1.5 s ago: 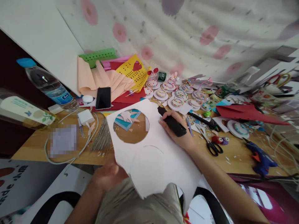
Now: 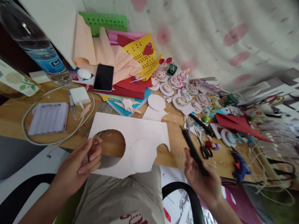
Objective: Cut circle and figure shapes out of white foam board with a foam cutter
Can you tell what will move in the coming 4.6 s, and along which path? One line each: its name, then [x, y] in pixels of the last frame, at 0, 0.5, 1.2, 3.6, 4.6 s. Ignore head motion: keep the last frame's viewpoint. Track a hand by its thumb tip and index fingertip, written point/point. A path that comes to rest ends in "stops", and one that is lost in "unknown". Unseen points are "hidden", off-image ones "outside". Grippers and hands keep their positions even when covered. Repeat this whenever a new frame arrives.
white foam board sheet with holes: [132, 143] [128, 143] [131, 150] [124, 164] [131, 167]
black foam cutter knife: [194, 151] [166, 164] [179, 152] [199, 159] [183, 176]
left hand: [97, 140]/[101, 143] [90, 141]/[84, 159] [92, 139]/[82, 158] [138, 142]/[134, 136] [143, 147]/[138, 141]
right hand: [201, 162]/[191, 151] [175, 173]/[165, 171] [169, 165]/[175, 169] [196, 169]/[197, 166] [194, 190]/[190, 175]

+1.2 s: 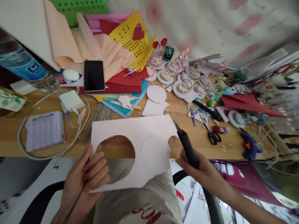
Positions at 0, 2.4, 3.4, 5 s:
white foam board sheet with holes: [136, 151] [130, 172] [138, 172] [150, 177]
black foam cutter knife: [187, 145] [210, 151] [196, 175] hidden
left hand: [92, 148]/[85, 170] [141, 147]/[137, 138] [148, 150]/[142, 142] [159, 163]/[154, 158]
right hand: [178, 160]/[185, 163] [208, 163]/[208, 157] [212, 192]/[203, 171] unknown

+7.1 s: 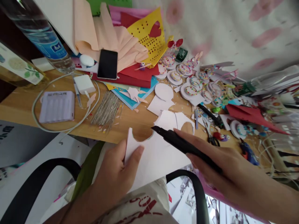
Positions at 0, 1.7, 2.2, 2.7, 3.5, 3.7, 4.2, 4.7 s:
white foam board sheet with holes: [158, 152] [162, 152] [155, 143] [156, 141] [154, 140] [152, 139] stops
black foam cutter knife: [187, 147] [184, 145] [197, 141] [169, 148] [165, 143] [165, 142] [163, 142] [160, 140]
left hand: [143, 146]/[142, 143] [146, 143]/[143, 142] [136, 131]/[134, 131] [134, 136]/[132, 135] [134, 133]/[133, 130] stops
right hand: [190, 159]/[174, 132] [188, 149]/[174, 134] [203, 155]/[189, 124] [178, 161]/[169, 139] [176, 154]/[163, 135] [177, 153]/[162, 134] [176, 153]/[162, 133] [180, 153]/[157, 133]

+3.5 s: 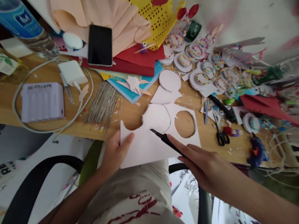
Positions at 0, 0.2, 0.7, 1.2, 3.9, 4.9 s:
black foam cutter knife: [172, 144] [171, 143] [170, 142] [166, 140] [169, 136] [170, 133]
left hand: [135, 133]/[134, 128] [134, 132]/[133, 126] [134, 132]/[134, 128] [134, 132]/[134, 126] [134, 134]/[129, 122] [138, 135]/[132, 121]
right hand: [185, 157]/[170, 134] [185, 156]/[169, 134] [185, 155]/[169, 133] [189, 155]/[163, 133] [184, 145]/[160, 127] unknown

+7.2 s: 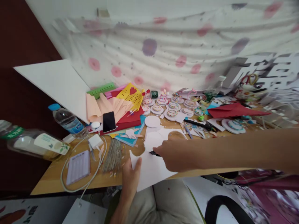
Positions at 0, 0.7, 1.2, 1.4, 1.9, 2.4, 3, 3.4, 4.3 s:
white foam board sheet with holes: [155, 162] [163, 163] [154, 166] [154, 159] [161, 171] [159, 174] [156, 171] [155, 171] [159, 171]
black foam cutter knife: [156, 153] [156, 155] [166, 156] [172, 157] [179, 147] [171, 168] [159, 168] [159, 169] [166, 170]
left hand: [140, 156]/[140, 155] [148, 169]/[150, 142] [152, 176]/[155, 146] [151, 175]/[153, 145] [144, 200]/[149, 170] [140, 182]/[155, 177] [141, 183]/[153, 178] stops
right hand: [170, 160]/[161, 156] [160, 147]/[157, 148] [164, 162]/[169, 167] [188, 155]/[188, 168] [185, 152]/[169, 139] [179, 172]/[163, 160] [172, 174]/[157, 162] [176, 178]/[157, 164] [193, 179]/[163, 168]

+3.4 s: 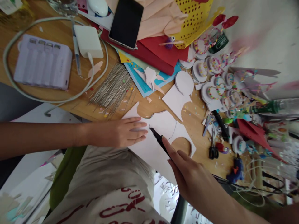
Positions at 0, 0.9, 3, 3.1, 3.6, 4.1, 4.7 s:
white foam board sheet with holes: [158, 143] [160, 143] [159, 165] [156, 175] [156, 181] [155, 166] [143, 111]
black foam cutter knife: [164, 144] [172, 150] [180, 96] stops
rounded white foam cutout: hidden hidden [168, 136] [179, 146] [186, 148] [203, 135] [206, 125]
left hand: [133, 140]/[152, 147] [132, 138]/[147, 144] [142, 161]/[141, 158] [135, 162]/[133, 148] [164, 149]/[155, 120] [162, 121]/[161, 116] [175, 84]/[173, 69]
right hand: [176, 163]/[164, 137] [191, 172]/[169, 146] unknown

